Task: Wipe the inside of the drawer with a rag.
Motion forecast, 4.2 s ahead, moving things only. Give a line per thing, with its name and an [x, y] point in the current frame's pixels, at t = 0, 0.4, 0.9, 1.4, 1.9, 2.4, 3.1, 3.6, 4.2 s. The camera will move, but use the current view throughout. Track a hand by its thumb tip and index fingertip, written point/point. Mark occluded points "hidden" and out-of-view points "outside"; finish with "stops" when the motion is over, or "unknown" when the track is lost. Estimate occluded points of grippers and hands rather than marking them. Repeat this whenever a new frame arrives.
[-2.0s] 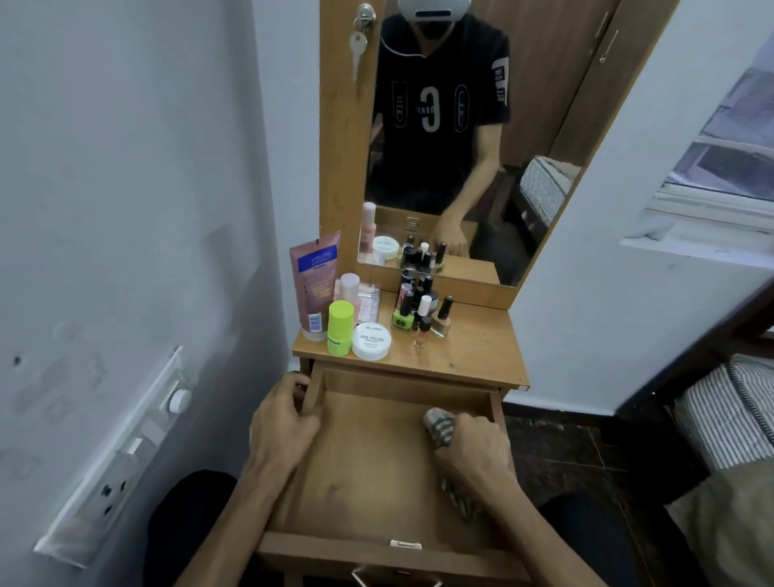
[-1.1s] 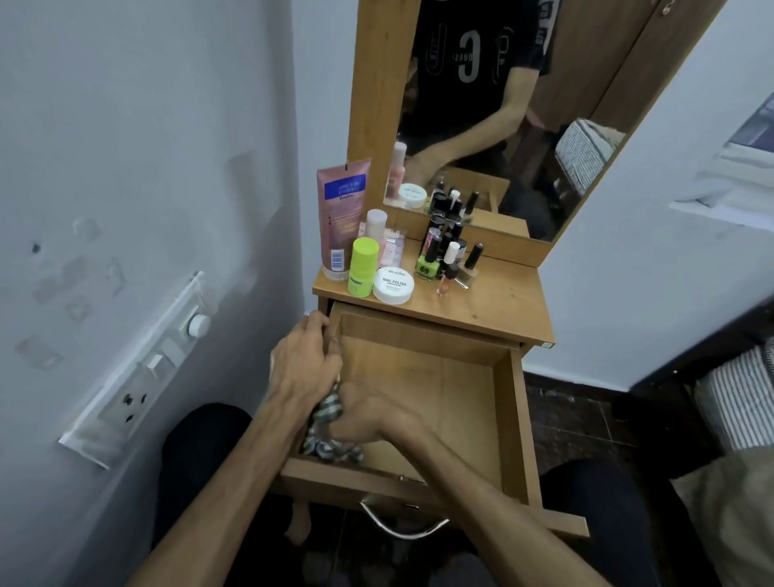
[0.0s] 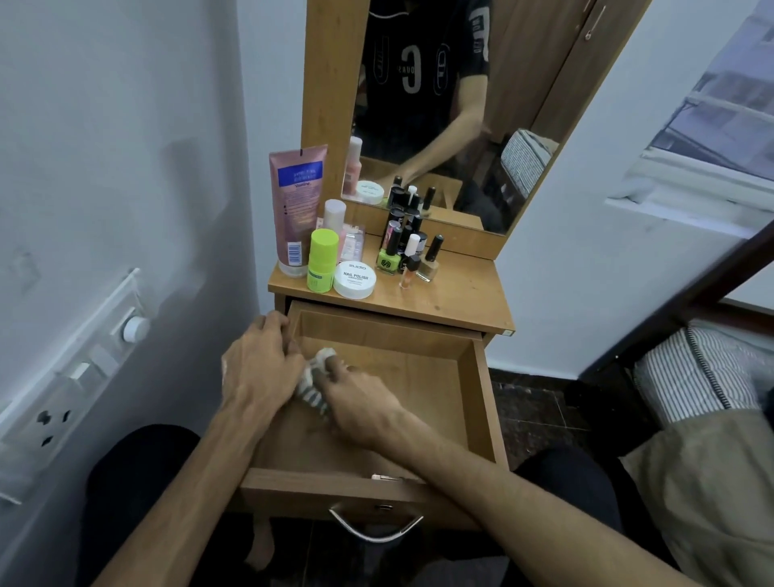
green and white checked rag: [317, 380] [438, 387] [313, 424] [424, 342] [306, 322] [288, 426] [415, 465] [347, 373] [440, 384]
left hand: [292, 340]/[284, 319] [293, 340]/[286, 322] [291, 337]/[286, 320] [288, 338]/[287, 322] [287, 339]/[287, 331] [257, 331]/[279, 329] [319, 363]/[325, 373] [319, 357]/[322, 367] [317, 369]/[320, 382]
right hand: [334, 399]/[323, 363] [433, 421]/[435, 390] [308, 423]/[308, 383] [402, 379]/[429, 343] [301, 316]/[294, 330] [277, 417]/[277, 422] [422, 465]/[413, 466] [375, 398]/[363, 391] [451, 411]/[455, 392]

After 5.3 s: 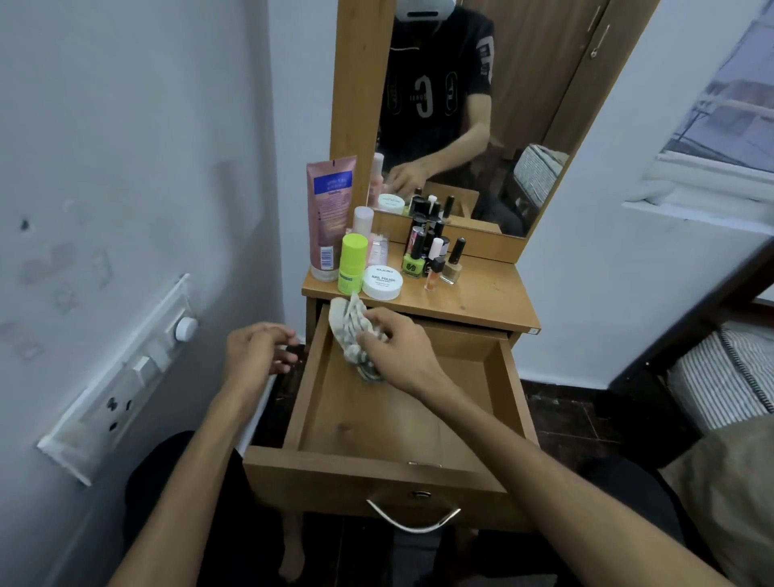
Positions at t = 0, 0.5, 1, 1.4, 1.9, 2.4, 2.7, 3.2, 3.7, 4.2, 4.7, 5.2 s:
green and white checked rag: [356, 336] [316, 421] [268, 447] [466, 476] [573, 417] [509, 368] [575, 475] [549, 367] [535, 452] [565, 535] [440, 512] [251, 495]
left hand: [281, 337]/[296, 335] [277, 365]/[288, 365] [284, 364]/[296, 361] [374, 371]/[393, 374] [504, 398]/[516, 392] [519, 381]/[521, 351] [528, 432]/[548, 449] [517, 392]/[531, 388] [519, 420]/[533, 411] [469, 437]/[482, 448] [470, 452]/[480, 475] [469, 457]/[486, 484]
right hand: [364, 333]/[359, 313] [315, 400]/[316, 415] [284, 468]/[278, 437] [476, 490]/[458, 457] [581, 409]/[563, 389] [517, 369]/[496, 349] [564, 462]/[538, 461] [562, 387]/[562, 351] [554, 475]/[517, 456] [569, 535]/[562, 516] [416, 540]/[426, 503] [287, 585]/[281, 540]

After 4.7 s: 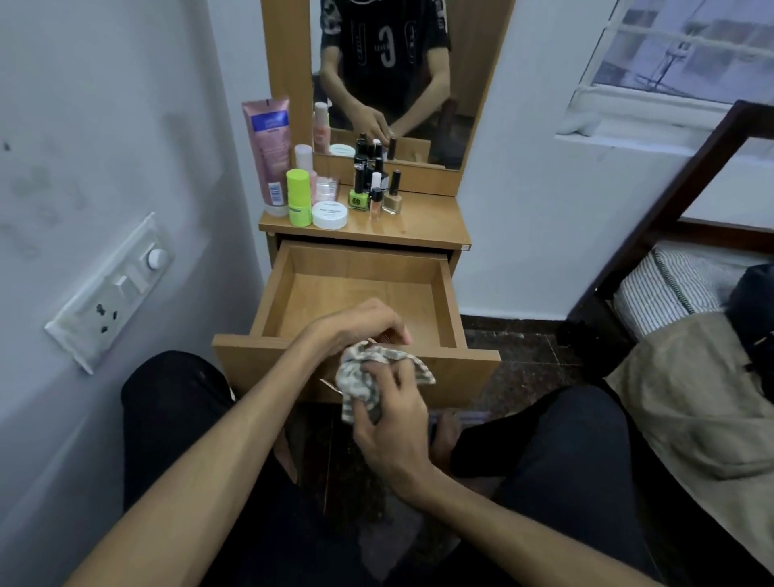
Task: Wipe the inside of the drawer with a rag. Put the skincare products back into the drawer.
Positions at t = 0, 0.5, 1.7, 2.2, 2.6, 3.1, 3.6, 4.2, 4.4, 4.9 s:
green and white checked rag: [375, 375] [229, 388] [272, 262] [256, 342] [284, 254] [320, 251] [432, 178] [434, 193] stops
left hand: [401, 335]/[409, 349] [399, 337]/[412, 354] [209, 253]/[217, 238] [208, 261]/[217, 252] [222, 277]/[227, 265] [296, 238]/[296, 224] [430, 195]/[420, 160] [381, 240]/[394, 238] [356, 241]/[366, 240] [287, 202]/[286, 196]
right hand: [357, 396]/[363, 369] [264, 447]/[258, 422] [282, 259]/[274, 233] [220, 338]/[220, 320] [249, 278]/[250, 266] [327, 231]/[313, 230] [431, 181]/[429, 167] [417, 194]/[417, 189] [416, 206]/[417, 194] [312, 158]/[314, 155]

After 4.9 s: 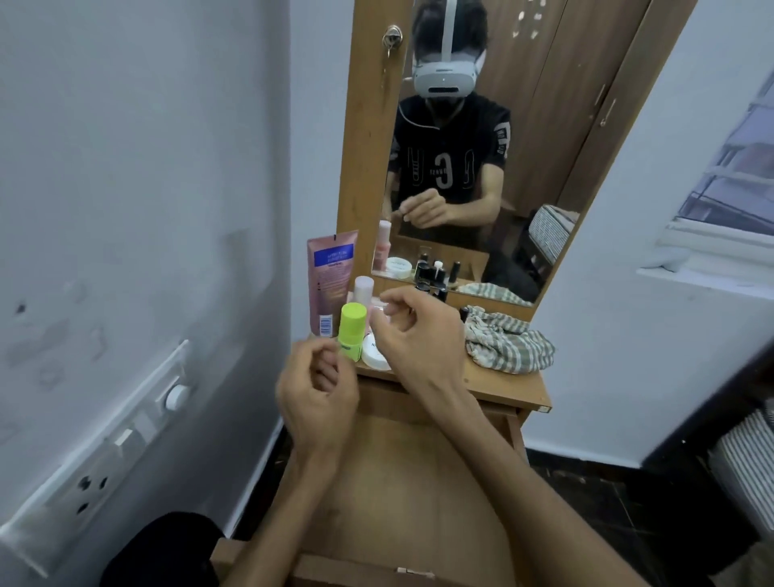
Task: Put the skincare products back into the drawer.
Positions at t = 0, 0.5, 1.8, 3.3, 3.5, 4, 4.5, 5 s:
pink Vaseline lotion tube: [330, 284] [332, 285] [330, 459] [355, 473] [337, 467] stops
left hand: [340, 352]/[340, 345] [339, 276]/[320, 259] [341, 419]/[337, 410] [340, 431]/[339, 416] [333, 435]/[339, 420] [336, 420]/[339, 418] [328, 416]/[334, 407] [326, 416]/[332, 406]
right hand: [378, 304]/[379, 298] [379, 306]/[376, 297] [326, 467]/[329, 460] [349, 465]/[366, 460] [342, 472]/[334, 464] [368, 405]/[380, 403] [347, 284]/[371, 268] [338, 322]/[360, 319]

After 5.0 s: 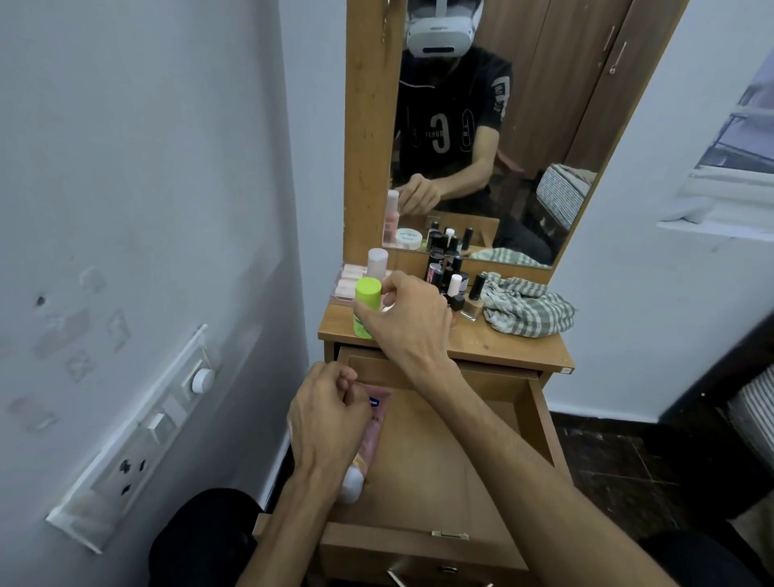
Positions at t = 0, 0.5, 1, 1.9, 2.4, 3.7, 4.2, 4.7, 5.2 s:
lime green roll-on bottle: [366, 306] [419, 395] [364, 487] [371, 500] stops
round white jar: [399, 324] [399, 324] [399, 324] [399, 324] [399, 323] [407, 507] stops
small pink bottle with pale cap: [376, 270] [376, 270] [376, 270] [376, 270] [376, 270] [376, 270] [377, 286] [401, 404] [390, 451]
left hand: [350, 390]/[355, 380] [350, 391]/[358, 382] [339, 386]/[356, 378] [346, 387]/[359, 386] [350, 387]/[361, 390] stops
right hand: [355, 296]/[377, 292] [410, 393]/[427, 379] [366, 507]/[371, 474] [380, 514]/[373, 475] [394, 329]/[411, 304] [431, 500]/[402, 466] [366, 259]/[387, 224] [400, 360]/[410, 355] [393, 404]/[401, 423]

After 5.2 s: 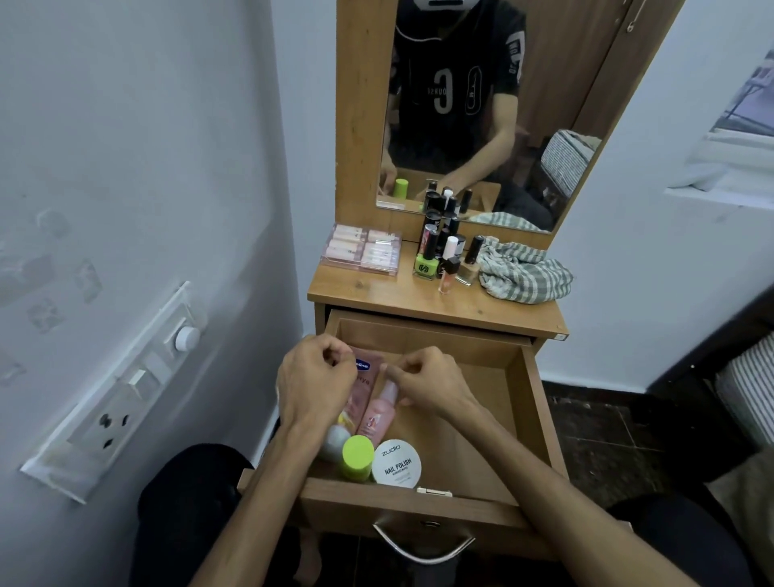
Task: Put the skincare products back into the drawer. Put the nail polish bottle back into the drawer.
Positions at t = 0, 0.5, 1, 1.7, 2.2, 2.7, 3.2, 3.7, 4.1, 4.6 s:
green nail polish bottle: [427, 258] [427, 258] [427, 258] [428, 259] [468, 369] [500, 370] [513, 369] stops
beige nail polish bottle: [468, 266] [468, 266] [468, 266] [487, 285] [514, 376] [514, 369] [520, 369] [522, 370] stops
slim orange nail polish bottle: [449, 275] [449, 275] [449, 275] [449, 275] [449, 275] [449, 275] [449, 275] [449, 275] [448, 275] [507, 362]
left hand: [343, 351]/[353, 354] [345, 355]/[356, 359] [361, 345]/[371, 341] [426, 248]/[428, 242] [465, 351]/[465, 341] [482, 363]/[498, 353] [487, 366]/[502, 347] [472, 380]/[486, 372] [429, 294]/[440, 306] [478, 359]/[481, 358]
right hand: [383, 367]/[391, 386] [404, 375]/[394, 381] [497, 250]/[498, 239] [494, 256]/[493, 248] [511, 352]/[516, 345] [509, 359]/[513, 353] [525, 370]/[520, 346] [517, 330]/[516, 320] [448, 265]/[459, 251] [519, 352]/[516, 340]

